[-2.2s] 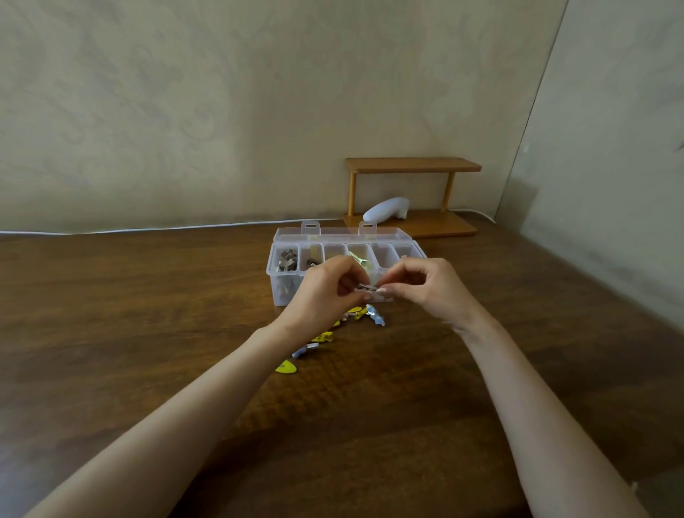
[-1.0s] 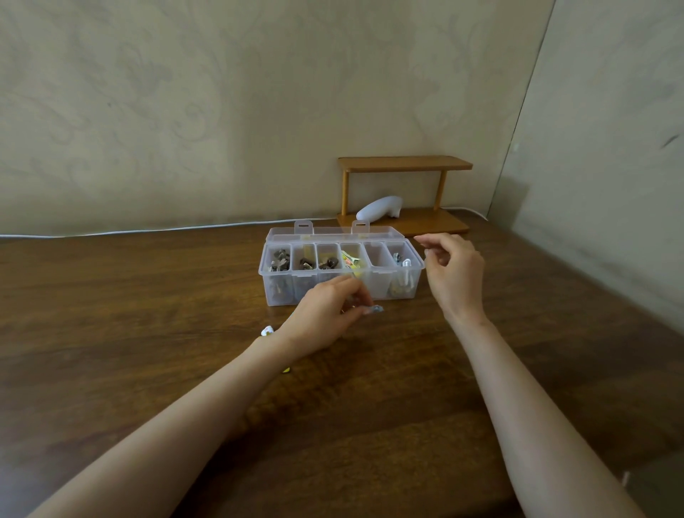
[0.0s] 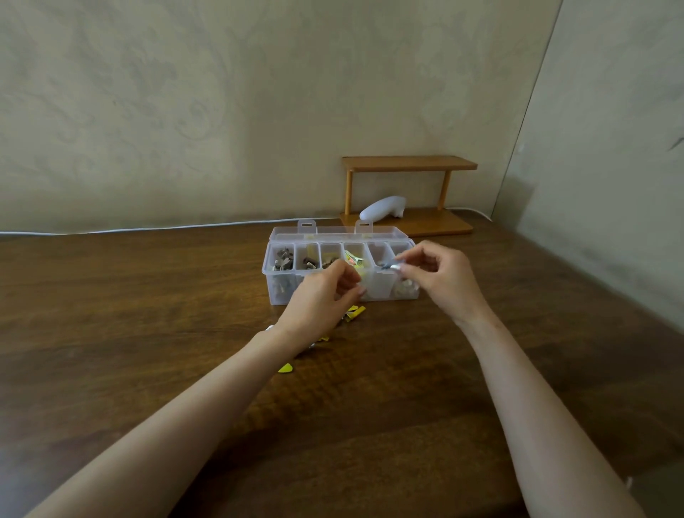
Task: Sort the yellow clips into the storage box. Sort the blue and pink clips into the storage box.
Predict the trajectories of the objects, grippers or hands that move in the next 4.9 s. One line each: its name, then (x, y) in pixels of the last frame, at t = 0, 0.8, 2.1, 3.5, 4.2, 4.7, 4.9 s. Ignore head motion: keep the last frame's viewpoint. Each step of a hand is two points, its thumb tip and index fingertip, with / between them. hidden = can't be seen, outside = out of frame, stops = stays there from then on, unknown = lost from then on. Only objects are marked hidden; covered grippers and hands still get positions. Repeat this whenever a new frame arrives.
yellow snap clip: (355, 312) (355, 312) (341, 315) (347, 315) stops
left hand: (362, 287)/(359, 278) (355, 324)/(358, 300) (356, 322)/(350, 304) (344, 317)/(358, 302) (338, 312)/(347, 297) stops
right hand: (397, 268)/(395, 263) (427, 251)/(422, 237) (358, 336)/(360, 326) (389, 276)/(383, 274) (355, 314)/(352, 306) stops

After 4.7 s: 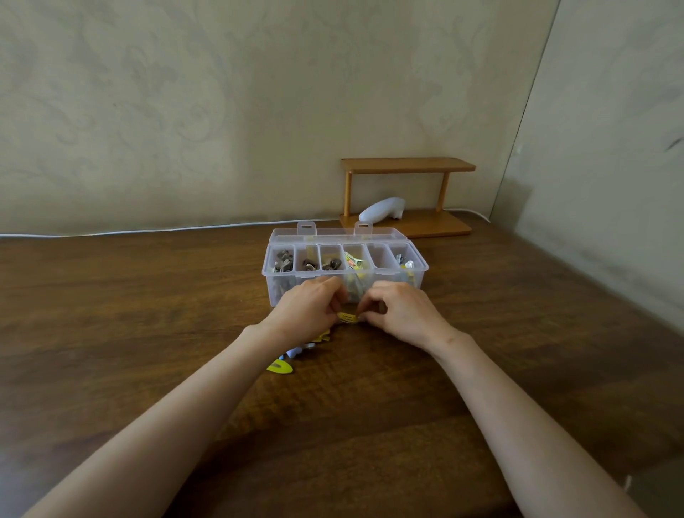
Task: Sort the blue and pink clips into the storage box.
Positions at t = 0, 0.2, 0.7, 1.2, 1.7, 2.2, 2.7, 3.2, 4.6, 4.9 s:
yellow snap clip: (347, 317) (347, 317) (394, 256) (403, 263) (403, 263) (403, 263) (403, 263) (403, 263) hidden hidden
thin pale hair clip: (347, 322) (347, 322) (349, 320) (352, 321) (356, 318) (360, 298) (417, 243) hidden hidden hidden
yellow oval hair clip: hidden hidden hidden hidden hidden hidden hidden hidden (393, 279) (394, 247)
left hand: (335, 313)/(343, 297) (337, 315)/(344, 298) (339, 315)/(345, 302) (344, 316)/(349, 306) (344, 309)/(352, 301) (349, 303)/(351, 293) (345, 323)/(344, 313) (360, 308)/(360, 302) (349, 301)/(342, 301) (340, 328)/(333, 313)
right hand: (357, 315)/(354, 308) (354, 318)/(353, 308) (399, 262)/(399, 263) (422, 248)/(418, 235) (407, 259)/(396, 254) (371, 300)/(372, 303) (426, 244)/(426, 244) (420, 234)/(417, 237) (392, 271)/(384, 252) (402, 236)/(401, 226)

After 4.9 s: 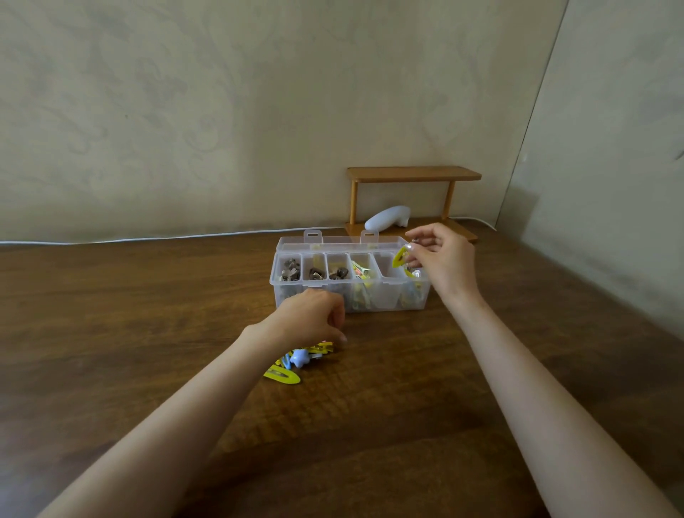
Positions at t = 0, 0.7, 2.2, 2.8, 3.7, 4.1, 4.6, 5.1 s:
yellow oval hair clip: (401, 256) (386, 298) stops
yellow star clip: (320, 349) (320, 349) (320, 349) (320, 349) (320, 349) (320, 349) (321, 349) (345, 290)
left hand: (347, 338)/(339, 322) (327, 309)/(331, 303) (329, 328)/(337, 321) (355, 287)/(355, 283) (346, 346)/(340, 329) (319, 329)/(322, 323) (311, 337)/(309, 333) (314, 350)/(307, 334)
right hand: (409, 246)/(408, 236) (417, 262)/(416, 262) (414, 263)/(412, 264) (358, 295)/(366, 286) (404, 256)/(401, 250) (354, 304)/(346, 297) (324, 356)/(324, 343) (363, 291)/(363, 293)

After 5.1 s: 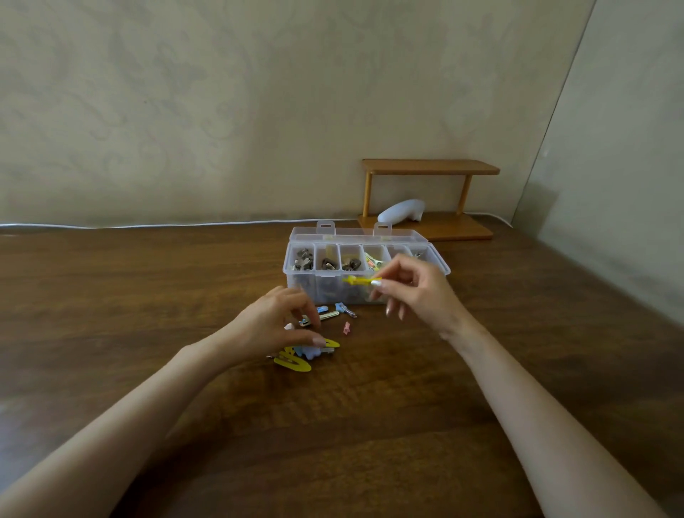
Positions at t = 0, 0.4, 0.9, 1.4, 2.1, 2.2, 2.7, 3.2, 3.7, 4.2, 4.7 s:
yellow star clip: (358, 281) (414, 258) hidden hidden hidden hidden hidden hidden hidden hidden hidden
puffy blue star clip: (310, 350) (315, 344) (327, 332) (332, 317) (410, 263) (408, 262) hidden hidden hidden hidden hidden
yellow star clip: hidden hidden hidden hidden (301, 342) (301, 342) (301, 342) (303, 338) (325, 311) (406, 259) (399, 287)
blue clip with white charm: (298, 346) (298, 346) (298, 346) (298, 346) (298, 346) (298, 346) (298, 346) (305, 342) (308, 336) (310, 338) (318, 318)
left hand: (325, 340)/(319, 323) (320, 353)/(319, 336) (332, 340)/(328, 323) (336, 331)/(335, 309) (316, 319)/(298, 310) (316, 320)/(300, 314) (312, 322)/(317, 313) (307, 324)/(303, 322) (321, 300)/(318, 297) (317, 344)/(314, 321) (323, 316)/(311, 315)
right hand: (376, 283)/(377, 284) (425, 258)/(427, 255) (418, 255)/(411, 243) (338, 318)/(339, 318) (412, 259)/(411, 256) (411, 260)/(410, 255) (418, 257)/(413, 246) (403, 261)/(393, 256) (329, 316)/(328, 307) (409, 259)/(411, 261) (409, 251)/(404, 247)

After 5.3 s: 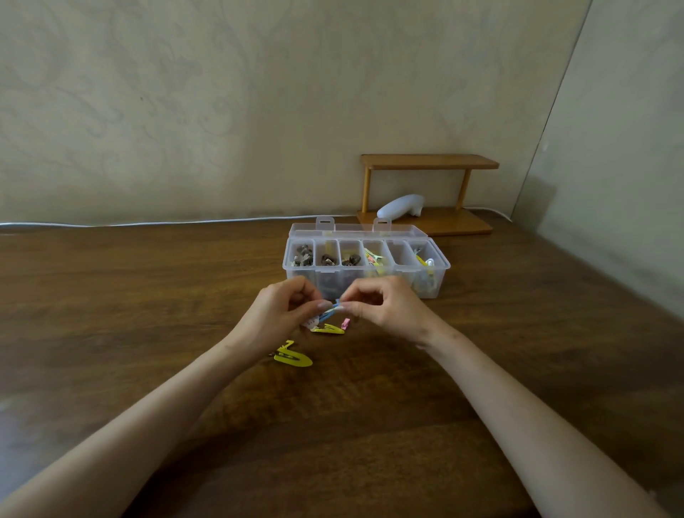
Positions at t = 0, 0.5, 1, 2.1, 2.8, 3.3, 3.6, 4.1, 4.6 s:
blue clip with white charm: (326, 314) (416, 232) (411, 251) hidden hidden hidden hidden hidden hidden
blue snap clip: (317, 307) (317, 307) (309, 313) (332, 301) (408, 258) hidden hidden hidden hidden
yellow star clip: (286, 345) (286, 345) (286, 345) (286, 345) (286, 345) (286, 345) (286, 345) (283, 344) (321, 307)
left hand: (329, 303)/(323, 307) (318, 310)/(321, 296) (314, 318)/(322, 300) (320, 303)/(321, 294) (315, 299)/(318, 291) (308, 299)/(305, 295) (295, 336)/(289, 320) (291, 344)/(286, 330) (321, 296)/(310, 295)
right hand: (337, 306)/(336, 308) (431, 240)/(424, 247) (422, 248)/(423, 245) (339, 299)/(340, 298) (415, 251)/(423, 255) (421, 246)/(423, 250) (410, 247)/(410, 252) (403, 250)/(403, 255) (355, 284)/(356, 281)

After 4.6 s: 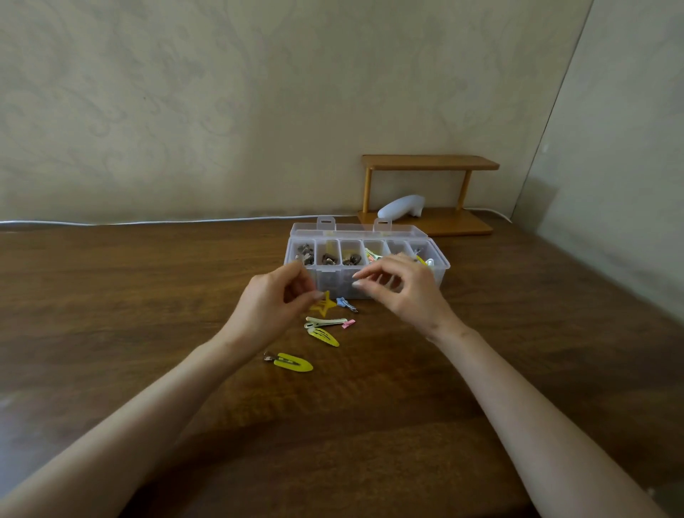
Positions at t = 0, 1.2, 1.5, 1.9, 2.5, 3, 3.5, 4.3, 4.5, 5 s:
yellow star clip: (323, 304) (420, 257) hidden hidden hidden hidden hidden hidden hidden hidden
large yellow oval clip: (293, 363) (300, 334) (320, 295) (333, 301) (403, 240) (399, 276) (399, 276) (399, 276) (399, 276) hidden
yellow teardrop snap clip: (324, 336) (324, 336) (324, 336) (324, 336) (322, 332) (319, 327) (329, 296) (407, 245) (395, 254) hidden
long cream hair clip: (326, 321) (326, 321) (326, 321) (326, 321) (326, 321) (326, 321) (326, 321) (327, 331) (328, 324) (346, 297)
left hand: (322, 294)/(311, 294) (303, 340)/(294, 331) (322, 296)/(311, 295) (326, 308)/(329, 299) (327, 333)/(326, 315) (325, 328)/(322, 319) (321, 299)/(328, 296) (322, 328)/(316, 318) (324, 321)/(317, 316) (330, 302)/(335, 299)
right hand: (355, 283)/(357, 280) (423, 242)/(423, 247) (361, 272)/(358, 269) (341, 300)/(339, 300) (416, 246)/(413, 245) (408, 249)/(414, 243) (354, 278)/(349, 277) (418, 247)/(423, 253) (415, 250)/(417, 241) (350, 302)/(343, 288)

